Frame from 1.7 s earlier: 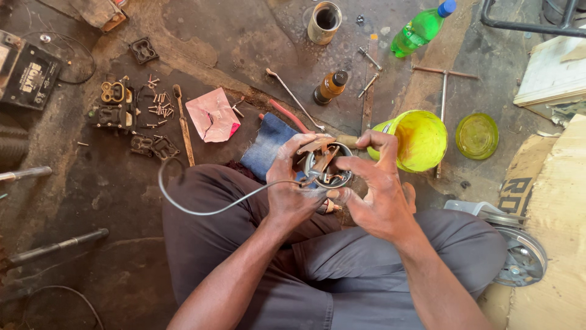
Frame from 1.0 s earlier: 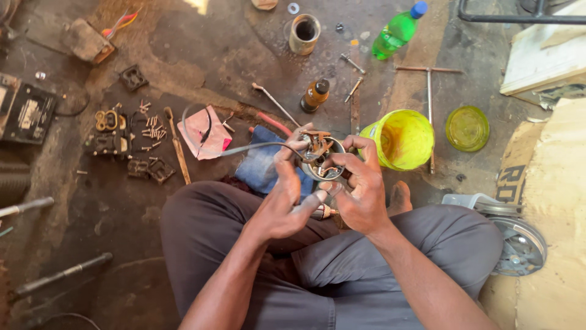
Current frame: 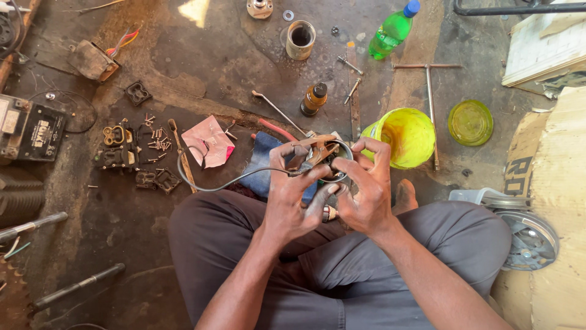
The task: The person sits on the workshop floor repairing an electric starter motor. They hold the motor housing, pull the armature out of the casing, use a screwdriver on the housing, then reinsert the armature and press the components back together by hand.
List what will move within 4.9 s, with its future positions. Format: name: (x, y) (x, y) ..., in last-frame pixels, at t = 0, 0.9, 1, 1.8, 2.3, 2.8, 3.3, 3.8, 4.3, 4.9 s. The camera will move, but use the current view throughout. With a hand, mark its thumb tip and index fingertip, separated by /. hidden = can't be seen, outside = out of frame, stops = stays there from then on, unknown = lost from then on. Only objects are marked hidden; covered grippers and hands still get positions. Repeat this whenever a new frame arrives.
round metal motor end housing with brushes and grey wire: (327, 159) (320, 162) (320, 162) (308, 157) (308, 162) (328, 170) (328, 165) stops
steel armature with copper windings: (325, 214) (325, 214) (325, 214) (312, 211) (339, 179) (431, 163) (374, 174) (362, 178) (358, 176) (359, 174)
left hand: (332, 189)/(330, 167) (322, 189)/(325, 172) (319, 190)/(324, 173) (307, 183)/(308, 171) (305, 184)/(311, 173) (318, 192)/(330, 183) (316, 192)/(330, 181) (312, 195)/(328, 187) (316, 193)/(331, 181) (319, 196)/(333, 179)
right hand: (341, 180)/(337, 161) (334, 186)/(330, 166) (336, 186)/(333, 163) (323, 212)/(317, 202) (338, 195)/(335, 177) (436, 183)/(441, 144) (377, 192)/(393, 150) (364, 197)/(381, 159) (363, 193)/(379, 158) (374, 188)/(382, 154)

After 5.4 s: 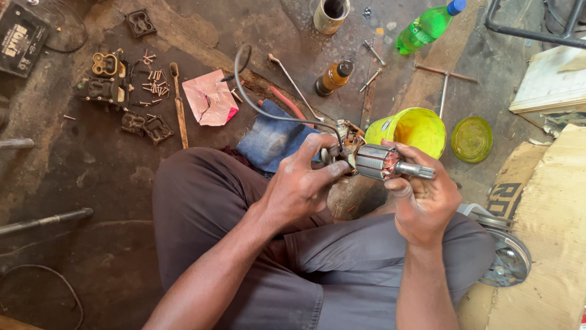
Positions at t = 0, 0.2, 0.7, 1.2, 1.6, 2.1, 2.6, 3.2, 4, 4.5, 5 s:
round metal motor end housing with brushes and grey wire: (342, 151) (343, 151) (350, 161) (358, 171) (345, 159) (348, 156) (351, 161) (338, 142) (303, 116) (343, 154) (377, 194)
steel armature with copper windings: (375, 162) (375, 162) (374, 160) (380, 165) (379, 167) (380, 169) (378, 162) (452, 155) (299, 164) stops
screwdriver with green handle and yellow shaft: (344, 171) (344, 171) (344, 171) (344, 171) (344, 171) (344, 171) (344, 171) (344, 171) hidden hidden (411, 192)
left hand: (329, 181)/(345, 165) (336, 182)/(348, 167) (349, 184)/(354, 169) (349, 189)/(355, 176) (343, 186)/(351, 171) (341, 188)/(349, 173) (344, 187)/(352, 169) (326, 166)/(338, 151) (305, 145)/(302, 125) (336, 186)/(338, 168) (358, 224)/(370, 210)
right hand: (389, 179)/(405, 146) (392, 178)/(408, 146) (390, 172)/(405, 139) (381, 182)/(402, 142) (382, 188)/(399, 147) (383, 192)/(402, 149) (373, 180)/(398, 139) (450, 172)/(456, 136) (310, 164)/(318, 155) (317, 178)/(313, 152) (417, 218)/(422, 194)

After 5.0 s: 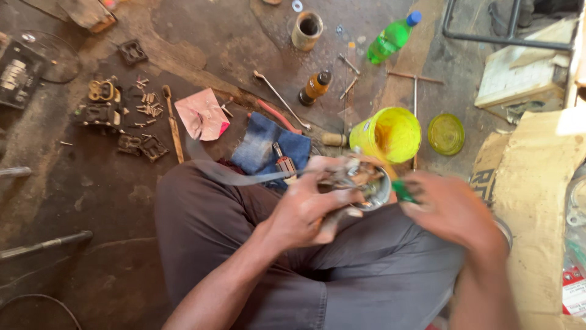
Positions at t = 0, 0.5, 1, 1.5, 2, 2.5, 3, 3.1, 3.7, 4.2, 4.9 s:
round metal motor end housing with brushes and grey wire: (365, 184) (375, 228) (373, 226) (375, 226) (375, 225) (374, 226) (377, 227) (379, 228) (382, 232) (363, 204) (362, 222)
screwdriver with green handle and yellow shaft: (396, 182) (466, 255) (391, 253) (374, 243) (378, 238) (376, 239) (418, 248) (449, 261) (394, 242) (422, 276) (407, 281)
left hand: (352, 214)/(361, 199) (356, 248)/(371, 238) (358, 245)/(373, 234) (362, 250)/(375, 231) (357, 249)/(373, 231) (359, 248)/(380, 224) (359, 243)/(376, 234) (358, 245)/(380, 235) (371, 253)/(381, 203) (363, 222)/(366, 178) (357, 223)/(371, 201)
right hand: (406, 208)/(408, 185) (469, 304)/(462, 279) (375, 252)/(382, 241) (374, 253)/(380, 236) (376, 253)/(381, 236) (373, 252)/(381, 236) (400, 269)/(411, 259) (409, 269)/(416, 260) (386, 251)/(389, 245) (436, 312)/(442, 291) (427, 319)/(424, 287)

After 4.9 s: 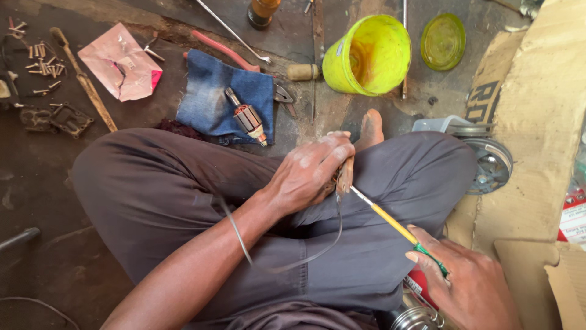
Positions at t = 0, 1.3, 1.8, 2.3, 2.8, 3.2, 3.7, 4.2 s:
round metal motor end housing with brushes and grey wire: (342, 172) (322, 170) (326, 166) (329, 169) (328, 170) (326, 170) (326, 176) (335, 196)
screwdriver with green handle and yellow shaft: (396, 225) (372, 215) (378, 201) (382, 211) (379, 209) (378, 212) (380, 223) (383, 252)
left hand: (337, 173)/(351, 148) (321, 172)/(332, 134) (321, 180)/(332, 129) (325, 186)/(333, 128) (328, 195)/(330, 129) (326, 195)/(330, 133) (335, 205)/(332, 136) (341, 222)/(348, 165)
right hand: (416, 258)/(413, 226) (400, 244)/(392, 224) (427, 234)/(405, 203) (425, 258)/(413, 220) (430, 249)/(414, 215) (417, 258)/(410, 222) (443, 282)/(407, 231) (448, 329)/(405, 274)

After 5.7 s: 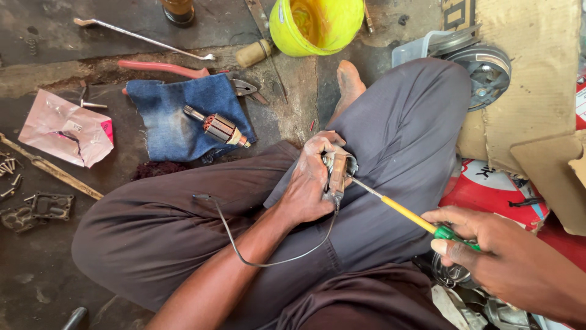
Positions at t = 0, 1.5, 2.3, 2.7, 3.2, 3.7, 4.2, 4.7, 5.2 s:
round metal motor end housing with brushes and grey wire: (339, 171) (331, 174) (321, 185) (320, 185) (319, 188) (323, 185) (323, 186) (318, 190) (317, 190)
screwdriver with green handle and yellow shaft: (408, 215) (401, 233) (388, 240) (384, 254) (383, 282) (387, 264) (387, 283) (385, 301) (382, 304)
left hand: (347, 182)/(329, 144) (348, 182)/(326, 142) (335, 190)/(332, 161) (335, 194)/(329, 166) (334, 198)/(328, 170) (337, 193)/(330, 165) (338, 194)/(330, 165) (335, 200)/(326, 171) (333, 201)/(325, 173)
right hand: (434, 244)/(422, 223) (436, 279)/(435, 245) (431, 281)/(416, 241) (422, 294)/(412, 254) (421, 327)/(411, 283) (420, 296)/(414, 268) (423, 313)/(408, 306) (427, 325)/(414, 325) (423, 324)/(409, 328)

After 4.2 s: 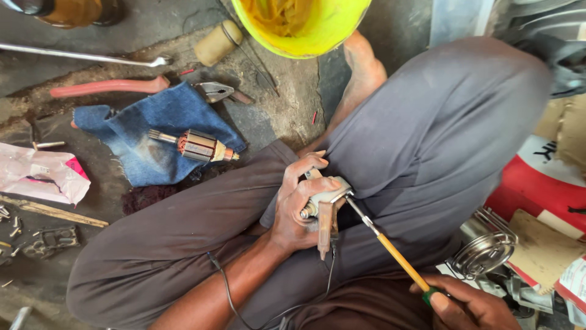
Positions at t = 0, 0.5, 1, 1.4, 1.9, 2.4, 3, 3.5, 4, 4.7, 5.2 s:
round metal motor end housing with brushes and grey wire: (326, 201) (322, 205) (320, 204) (322, 193) (217, 193) (237, 265) (194, 171) (210, 158) (218, 147) (203, 150) (205, 145)
screwdriver with green handle and yellow shaft: (402, 261) (398, 276) (395, 277) (404, 244) (291, 67) (255, 56) (259, 159) (259, 159) (259, 159) hidden hidden
left hand: (346, 203)/(334, 182) (342, 208)/(329, 188) (340, 209)/(328, 189) (331, 190)/(333, 176) (248, 203)/(202, 155) (278, 285)/(205, 249) (245, 186)/(152, 157) (253, 184)/(179, 140) (247, 170)/(188, 134) (245, 183)/(167, 134) (245, 180)/(165, 129)
right hand: (434, 303)/(420, 289) (436, 312)/(424, 303) (433, 308)/(419, 304) (445, 284)/(426, 273) (355, 114)/(349, 84) (290, 65)/(276, 51) (256, 175)/(237, 170) (264, 156)/(245, 149) (273, 156)/(259, 149) (246, 158)/(240, 146) (244, 143)/(240, 133)

